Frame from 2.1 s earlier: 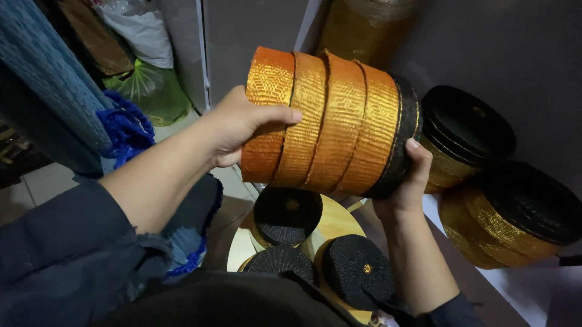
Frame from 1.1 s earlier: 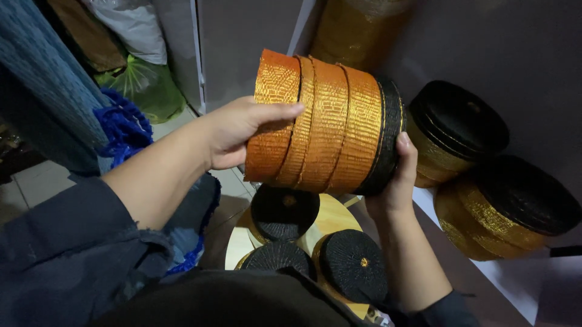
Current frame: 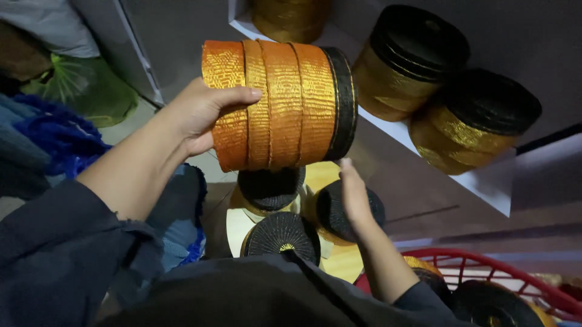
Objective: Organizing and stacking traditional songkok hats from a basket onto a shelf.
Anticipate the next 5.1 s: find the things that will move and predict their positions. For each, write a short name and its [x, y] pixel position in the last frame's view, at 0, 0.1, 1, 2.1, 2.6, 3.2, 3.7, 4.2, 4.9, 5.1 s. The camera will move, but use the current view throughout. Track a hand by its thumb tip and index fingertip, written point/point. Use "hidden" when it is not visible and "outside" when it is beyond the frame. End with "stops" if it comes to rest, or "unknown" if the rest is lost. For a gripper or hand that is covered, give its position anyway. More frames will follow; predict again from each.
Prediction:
stack of orange-gold and black songkok hats: [280, 105] [280, 105] [288, 107] [269, 92] [266, 94] [264, 92] [262, 90] stops
black songkok hat with gold band: [344, 213] [344, 213] [344, 213] [344, 213] [352, 212] [348, 210] [350, 210] [350, 211] [352, 190] [360, 172]
left hand: [256, 93]/[266, 82] [257, 92]/[267, 81] [265, 90]/[277, 82] [244, 76]/[253, 71] [240, 77]/[251, 68] [235, 76]/[244, 68] [235, 74]/[243, 63] stops
right hand: [357, 159]/[337, 156] [326, 179]/[333, 166] [288, 248]/[294, 214] [322, 234]/[336, 196] [334, 247]/[345, 198] [345, 245]/[348, 191] [347, 248]/[342, 190] [343, 248]/[345, 193] [345, 205]/[367, 173] [360, 180]/[377, 155]

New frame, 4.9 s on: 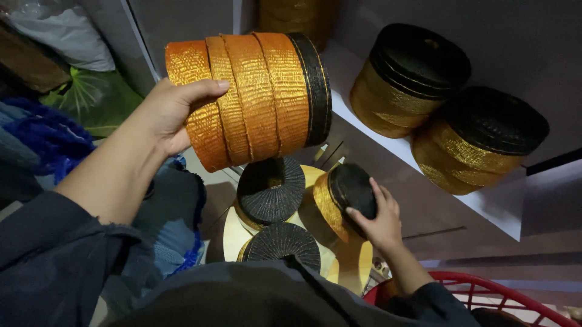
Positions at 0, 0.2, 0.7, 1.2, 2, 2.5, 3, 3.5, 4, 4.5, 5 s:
stack of orange-gold and black songkok hats: [251, 100] [251, 96] [242, 86] [240, 89] [240, 94] [241, 90] [243, 86] [258, 105] [258, 110] [255, 103] [255, 101]
black songkok hat with gold band: [346, 202] [353, 184] [383, 156] [428, 157] [396, 124] [405, 123] [398, 137] [360, 115] [355, 115] [368, 105] [354, 109]
left hand: [222, 82]/[235, 72] [224, 80]/[234, 68] [212, 72]/[226, 63] [211, 74]/[224, 68] [214, 78]/[225, 69] [213, 74]/[225, 66] [216, 73]/[229, 61] [226, 100]/[239, 80] [227, 111]/[240, 88] [221, 102]/[237, 80] [224, 105]/[236, 81]
right hand: [346, 214]/[371, 182] [360, 190]/[381, 164] [431, 173]/[386, 149] [404, 169]/[377, 143] [424, 149]/[445, 99] [383, 166]/[456, 109] [435, 172]/[430, 121] [401, 99]/[362, 96] [392, 98]/[353, 104] [396, 102]/[361, 98] [388, 103]/[352, 97]

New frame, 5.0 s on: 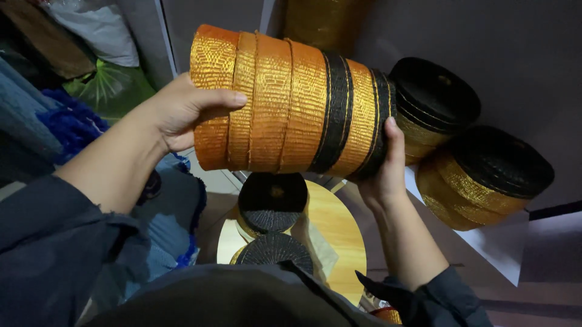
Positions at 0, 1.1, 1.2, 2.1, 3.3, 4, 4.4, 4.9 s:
stack of orange-gold and black songkok hats: [269, 102] [284, 111] [277, 110] [277, 111] [272, 113] [251, 111] [245, 117] [228, 149]
black songkok hat with gold band: [366, 122] [375, 128] [367, 126] [365, 127] [362, 130] [410, 114] [346, 92] [284, 85]
left hand: [239, 100]/[252, 80] [255, 101]/[266, 80] [253, 100]/[264, 79] [255, 103]/[265, 82] [248, 104]/[258, 87] [239, 93]/[242, 83] [237, 74]/[247, 89] [260, 100]/[265, 91]
right hand: [394, 121]/[357, 112] [401, 128]/[369, 115] [395, 128]/[361, 120] [393, 126]/[362, 114] [389, 130]/[359, 118] [462, 134]/[425, 105] [428, 110]/[369, 80] [390, 114]/[319, 105]

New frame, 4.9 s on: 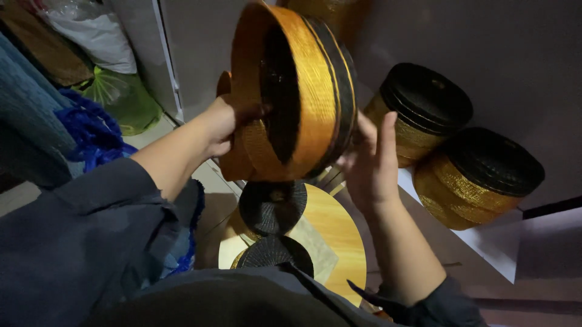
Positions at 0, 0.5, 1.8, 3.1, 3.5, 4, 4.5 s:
stack of orange-gold and black songkok hats: [238, 154] [284, 150] [298, 159] [374, 135] [371, 125] [376, 123] [379, 123]
black songkok hat with gold band: [293, 93] [279, 74] [330, 115] [239, 130] [287, 149] [303, 143] [312, 141]
left hand: [270, 107]/[274, 99] [269, 100]/[279, 94] [298, 119]/[309, 124] [229, 134]/[239, 131] [263, 148]/[269, 148] [271, 151]/[280, 143] [317, 127]/[305, 102]
right hand: [394, 118]/[326, 111] [338, 140]/[334, 135] [336, 143]/[320, 129] [416, 159]/[393, 136] [407, 153]/[376, 131] [403, 156]/[372, 135] [410, 156]/[382, 135]

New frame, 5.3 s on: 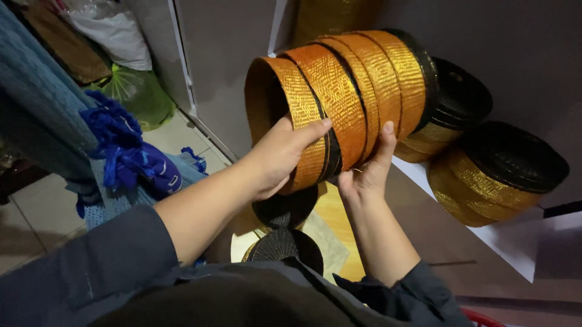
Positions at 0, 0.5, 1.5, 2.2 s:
stack of orange-gold and black songkok hats: [366, 98] [368, 91] [366, 90] [348, 93]
black songkok hat with gold band: [289, 125] [286, 123] [288, 107] [282, 120]
left hand: [326, 120]/[340, 112] [334, 136]/[333, 117] [312, 98]/[325, 91] [324, 109]/[329, 96]
right hand: [389, 125]/[362, 108] [392, 123]/[368, 106] [395, 115]/[366, 97] [376, 122]/[356, 106]

